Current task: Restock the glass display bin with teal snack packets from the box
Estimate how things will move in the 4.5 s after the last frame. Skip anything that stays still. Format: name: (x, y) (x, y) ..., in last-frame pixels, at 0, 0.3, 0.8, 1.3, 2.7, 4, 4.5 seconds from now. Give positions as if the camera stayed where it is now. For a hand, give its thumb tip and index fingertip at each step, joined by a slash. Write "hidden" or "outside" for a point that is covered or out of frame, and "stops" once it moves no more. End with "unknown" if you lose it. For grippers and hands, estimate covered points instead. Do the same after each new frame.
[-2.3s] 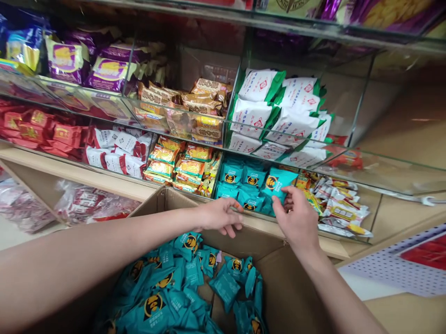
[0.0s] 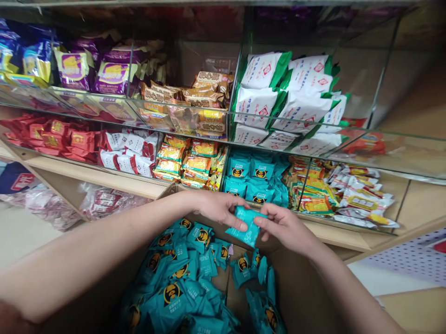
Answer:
teal snack packet: (245, 226) (250, 208) (263, 194) (251, 203) hidden hidden hidden
teal snack packet: (242, 269) (242, 269) (242, 269) (242, 269) (242, 269) (239, 274) (233, 288)
left hand: (247, 231)/(253, 219) (256, 209)/(251, 198) (254, 182)/(252, 190) (256, 209)/(254, 186) (251, 211)/(253, 202) (254, 216)/(252, 212) (256, 215)/(252, 212)
right hand: (253, 223)/(259, 228) (256, 215)/(257, 206) (264, 209)/(268, 199) (263, 204)/(261, 201) (277, 168)/(275, 169) (254, 286)/(237, 260) (240, 299)/(233, 276)

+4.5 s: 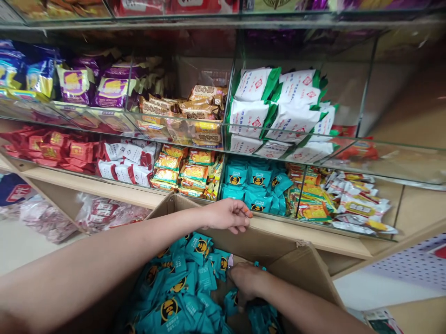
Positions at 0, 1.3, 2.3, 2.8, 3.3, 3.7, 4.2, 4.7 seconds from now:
teal snack packet: (233, 302) (252, 210) hidden hidden hidden hidden hidden hidden
teal snack packet: (255, 275) (255, 275) (255, 275) (255, 275) (255, 275) (251, 271) (246, 266) (240, 261)
left hand: (255, 224)/(251, 221) (254, 198)/(246, 203) (253, 235)/(253, 231) (251, 236)/(254, 234) (245, 251)/(250, 244) (231, 269)/(236, 254) (235, 266)/(240, 248) (240, 247)/(248, 232)
right hand: (241, 314)/(234, 289) (259, 211)/(272, 203) (276, 188)/(279, 185) (281, 191)/(276, 191) (267, 214)/(266, 218) (278, 303)/(251, 280) (260, 300)/(245, 279) (243, 253)/(243, 256)

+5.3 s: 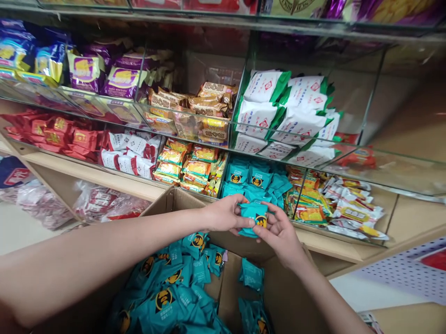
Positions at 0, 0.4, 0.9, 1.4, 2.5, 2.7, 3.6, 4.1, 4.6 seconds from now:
teal snack packet: (252, 275) (252, 275) (252, 275) (252, 275) (252, 275) (252, 275) (246, 262) (249, 225) (254, 218)
left hand: (260, 223)/(251, 209) (258, 213)/(250, 207) (261, 214)/(253, 196) (256, 217)/(257, 189) (246, 229)/(256, 211) (247, 223)/(254, 220) (229, 269)/(235, 251) (251, 240)/(253, 210) (259, 228)/(248, 214)
right hand: (257, 227)/(263, 205) (253, 235)/(260, 206) (271, 215)/(271, 214) (269, 218)/(271, 215) (268, 179)/(267, 176) (268, 179)/(266, 173) (245, 294)/(232, 276) (262, 233)/(260, 218) (265, 216)/(260, 215)

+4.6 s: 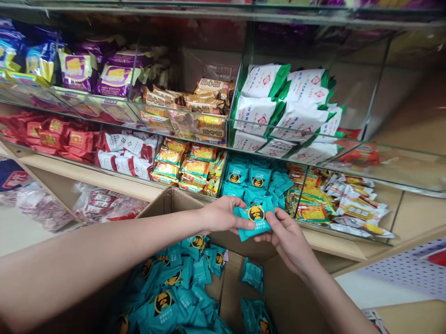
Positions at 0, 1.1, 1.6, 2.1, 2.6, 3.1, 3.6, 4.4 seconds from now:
teal snack packet: (254, 218) (250, 172) hidden hidden hidden hidden hidden hidden
left hand: (259, 229)/(248, 213) (244, 256)/(248, 248) (221, 281)/(220, 270) (222, 270)/(226, 259) (227, 261)/(233, 246) (228, 257)/(231, 237) (225, 258)/(231, 237) (257, 216)/(250, 204)
right hand: (265, 216)/(260, 215) (245, 172)/(243, 170) (238, 208)/(244, 221) (220, 271)/(216, 255) (220, 273)/(217, 252) (219, 279)/(218, 258) (225, 289)/(222, 254) (260, 215)/(261, 210)

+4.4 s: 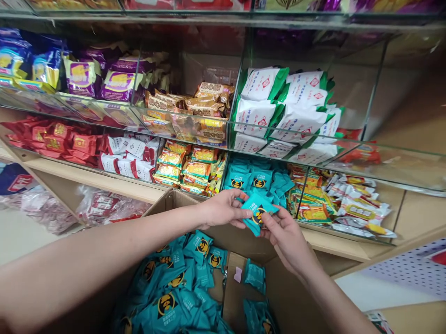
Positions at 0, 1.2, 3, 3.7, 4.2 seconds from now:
teal snack packet: (258, 211) (274, 180) hidden hidden hidden
left hand: (258, 216)/(252, 205) (248, 190)/(254, 173) (252, 260)/(264, 246) (259, 237)/(255, 215) (259, 227)/(255, 212)
right hand: (262, 215)/(262, 210) (267, 182)/(274, 174) unknown

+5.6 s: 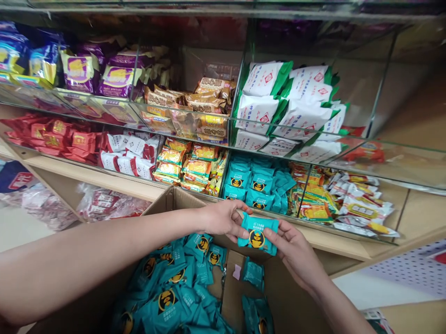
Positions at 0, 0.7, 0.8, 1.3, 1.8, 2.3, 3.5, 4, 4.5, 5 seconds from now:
teal snack packet: (258, 234) (247, 192) (245, 193) hidden hidden hidden hidden hidden hidden hidden
teal snack packet: (253, 273) (253, 273) (253, 273) (253, 273) (247, 269) (249, 278) (260, 225) (251, 216) (277, 200) (243, 176)
left hand: (253, 239)/(253, 216) (231, 278)/(238, 258) (229, 280)/(237, 256) (241, 248)/(245, 238) (223, 264)/(231, 247) (230, 250)/(238, 232) (262, 213)/(266, 215) (254, 221)/(253, 201) (247, 210)/(245, 203) (245, 214)/(244, 192)
right hand: (267, 230)/(264, 222) (241, 193)/(242, 185) (238, 193)/(237, 189) (244, 195)/(242, 187) (258, 283)/(243, 272) (252, 273)/(250, 269) (279, 228)/(268, 221) (264, 230)/(264, 211) (275, 208)/(279, 199) (243, 174)/(238, 171)

